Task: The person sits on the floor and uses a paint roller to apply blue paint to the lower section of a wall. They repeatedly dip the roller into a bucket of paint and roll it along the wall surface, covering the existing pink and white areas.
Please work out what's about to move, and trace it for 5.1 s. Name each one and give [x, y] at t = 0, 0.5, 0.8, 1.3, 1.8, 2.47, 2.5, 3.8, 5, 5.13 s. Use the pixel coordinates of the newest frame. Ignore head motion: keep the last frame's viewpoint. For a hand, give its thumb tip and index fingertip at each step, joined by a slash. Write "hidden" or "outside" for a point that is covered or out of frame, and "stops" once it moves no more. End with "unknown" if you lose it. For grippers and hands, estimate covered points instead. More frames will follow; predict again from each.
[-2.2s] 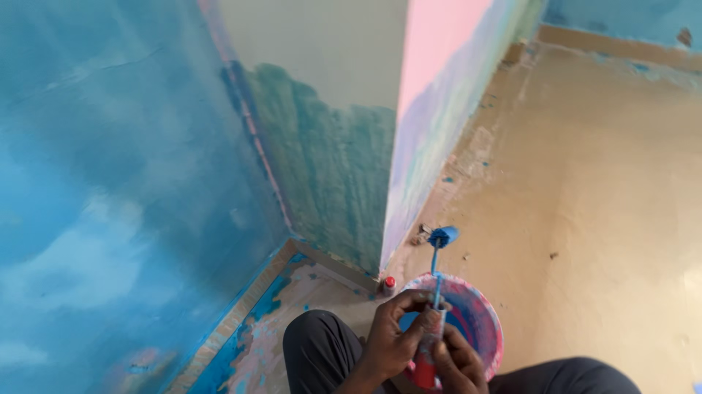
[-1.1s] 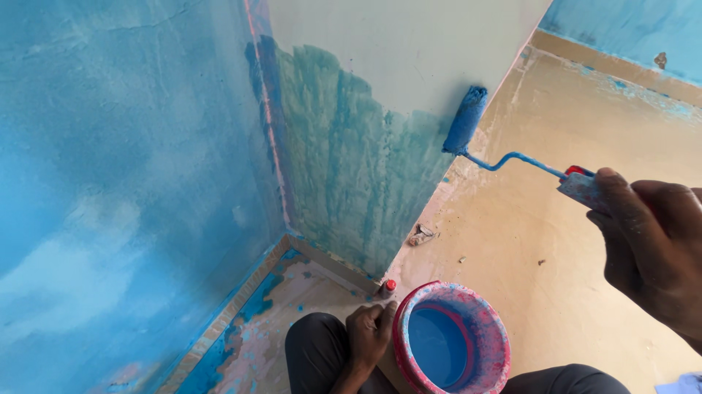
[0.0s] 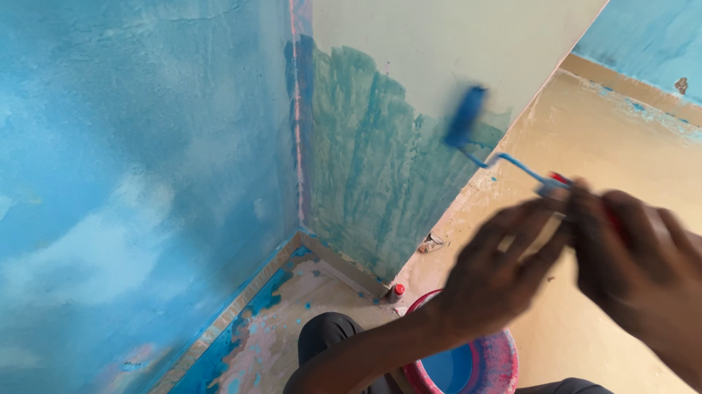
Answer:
small blue paint roller with red handle: [529, 173] [541, 188] [549, 210] [443, 166] [526, 208] [459, 156] [474, 163] [388, 118] [413, 133] [376, 113]
left hand: [550, 257]/[568, 218] [542, 297]/[574, 244] [546, 318]/[583, 267] [473, 250]/[454, 199] [543, 308]/[545, 264] [498, 253]/[483, 191] [511, 266]/[500, 201] [430, 195]/[398, 136] [445, 221]/[420, 161] [417, 197]/[387, 135]
right hand: [590, 234]/[585, 184] [592, 246]/[589, 200] [603, 275]/[604, 237] [471, 217]/[465, 167] [561, 263]/[560, 224] [509, 213]/[497, 170] [528, 227]/[517, 183] [429, 165]/[414, 117] [448, 183]/[440, 132] [411, 151]/[406, 109]

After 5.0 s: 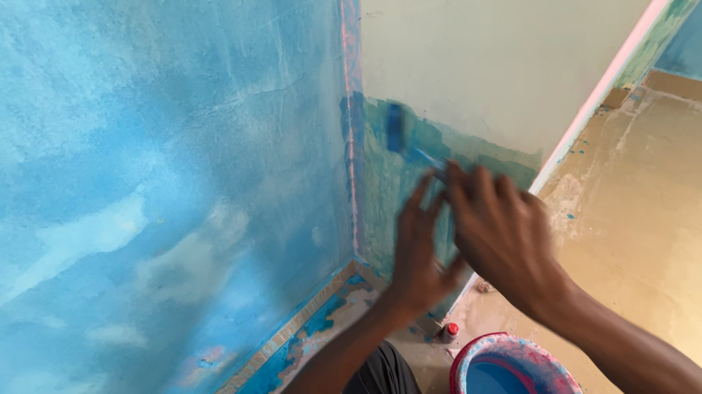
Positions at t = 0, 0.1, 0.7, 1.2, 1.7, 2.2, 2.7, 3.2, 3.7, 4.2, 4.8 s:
small blue paint roller with red handle: [433, 162] [400, 145] [394, 146] [526, 204] [540, 211] [558, 214] [558, 213] [613, 237] [473, 160] [558, 210] [534, 202]
left hand: [470, 249]/[439, 188] [443, 223]/[409, 164] [439, 221]/[405, 164] [568, 319]/[551, 246] [581, 335]/[563, 257] [602, 337]/[592, 268] [599, 335]/[590, 267] [654, 373]/[661, 313] [533, 260]/[491, 194] [606, 333]/[592, 266] [584, 328]/[570, 256]
right hand: [469, 210]/[457, 161] [433, 180]/[427, 141] [425, 177]/[419, 140] [572, 262]/[570, 214] [587, 269]/[586, 219] [631, 286]/[610, 225] [612, 279]/[610, 225] [668, 312]/[673, 253] [517, 209]/[501, 159] [618, 275]/[607, 222] [585, 255]/[582, 212]

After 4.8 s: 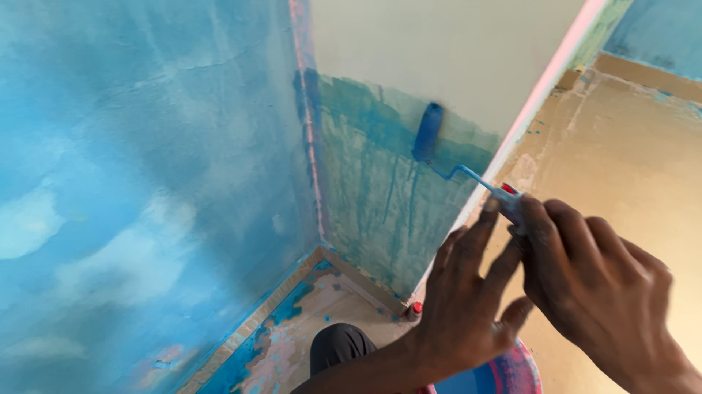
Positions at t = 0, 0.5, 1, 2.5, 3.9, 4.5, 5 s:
small blue paint roller with red handle: [486, 185] [436, 154] [392, 138] [389, 161] [441, 211] [461, 219] [538, 256]
left hand: [531, 304]/[519, 237] [486, 258]/[462, 194] [444, 229]/[407, 167] [436, 246]/[410, 190] [483, 302]/[458, 241] [512, 318]/[488, 258] [580, 374]/[581, 318]
right hand: [532, 236]/[529, 194] [476, 204]/[472, 174] [428, 181]/[418, 154] [427, 206]/[414, 178] [478, 294]/[479, 230] [513, 288]/[511, 236] [613, 315]/[613, 282]

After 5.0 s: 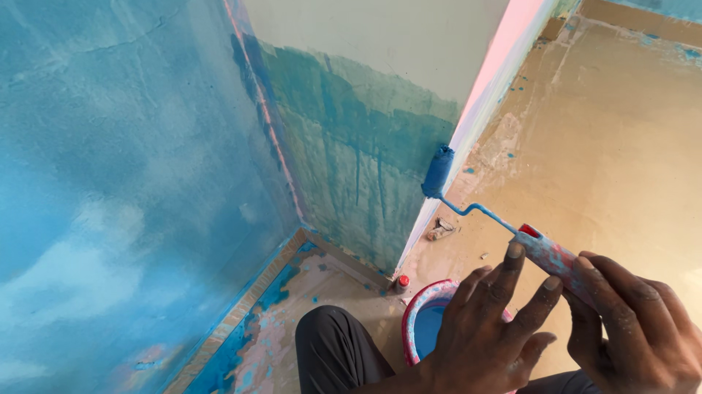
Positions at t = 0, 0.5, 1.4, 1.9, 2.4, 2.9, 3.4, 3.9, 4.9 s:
small blue paint roller with red handle: [508, 227] [423, 187] [407, 196] [431, 211] [313, 149] [371, 187] [313, 152] [304, 149] [434, 216]
left hand: [551, 342]/[550, 288] [477, 282]/[452, 223] [452, 281]/[430, 227] [473, 307]/[457, 249] [367, 222]/[327, 160] [416, 272]/[385, 214] [360, 227]/[327, 166] [348, 218]/[299, 153] [476, 332]/[442, 256]
right hand: [583, 283]/[581, 249] [479, 246]/[474, 203] [455, 271]/[445, 211] [481, 272]/[471, 232] [356, 188]/[345, 163] [407, 237]/[402, 211] [353, 193]/[340, 165] [341, 185]/[330, 158] [480, 270]/[475, 233]

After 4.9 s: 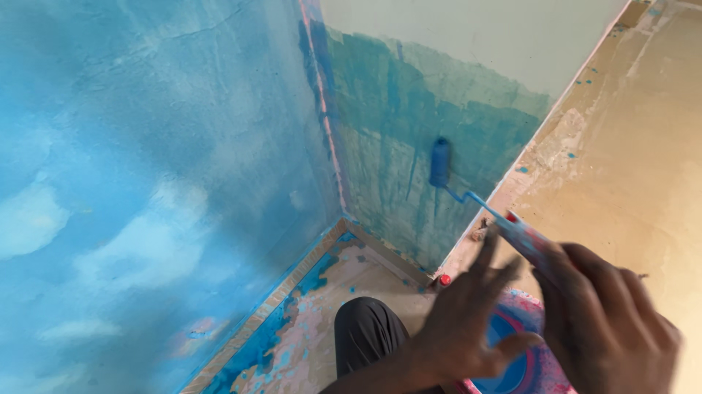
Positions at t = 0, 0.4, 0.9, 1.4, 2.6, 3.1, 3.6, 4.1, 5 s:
small blue paint roller with red handle: [499, 218] [403, 161] [434, 190] [456, 209] [531, 276] [465, 234] [515, 264] [459, 223] [464, 235]
left hand: [538, 346]/[505, 261] [445, 249]/[424, 188] [472, 279]/[437, 206] [493, 297]/[467, 230] [580, 373]/[542, 299] [508, 315]/[473, 258] [541, 355]/[527, 290] [498, 300]/[467, 241] [492, 307]/[467, 252]
right hand: [550, 280]/[550, 240] [450, 213]/[434, 175] [477, 238]/[463, 199] [491, 271]/[492, 220] [600, 353]/[610, 325] [506, 287]/[509, 262] [544, 329]/[571, 297] [496, 279]/[501, 246] [493, 289]/[508, 270]

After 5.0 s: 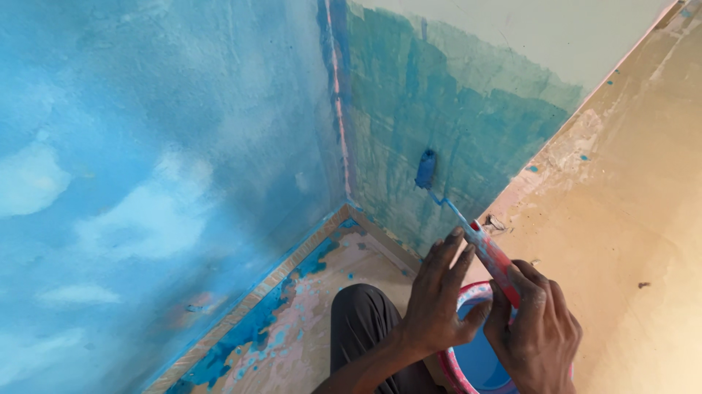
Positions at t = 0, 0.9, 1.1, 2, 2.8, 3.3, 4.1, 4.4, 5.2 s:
small blue paint roller with red handle: [467, 227] [423, 194] [373, 159] [476, 248] [475, 246] [515, 276] [487, 258] [442, 226] [440, 234]
left hand: [489, 301]/[469, 244] [449, 261]/[419, 207] [406, 213]/[370, 165] [506, 324]/[478, 267] [507, 323]/[478, 267] [543, 366]/[520, 298] [523, 346]/[486, 278] [481, 298]/[444, 242] [477, 309]/[436, 250]
right hand: [492, 283]/[510, 265] [445, 246]/[456, 222] [403, 198]/[403, 184] [504, 319]/[521, 290] [511, 316]/[526, 292] [551, 342]/[574, 330] [523, 326]/[538, 302] [477, 283]/[486, 265] [463, 291]/[474, 274]

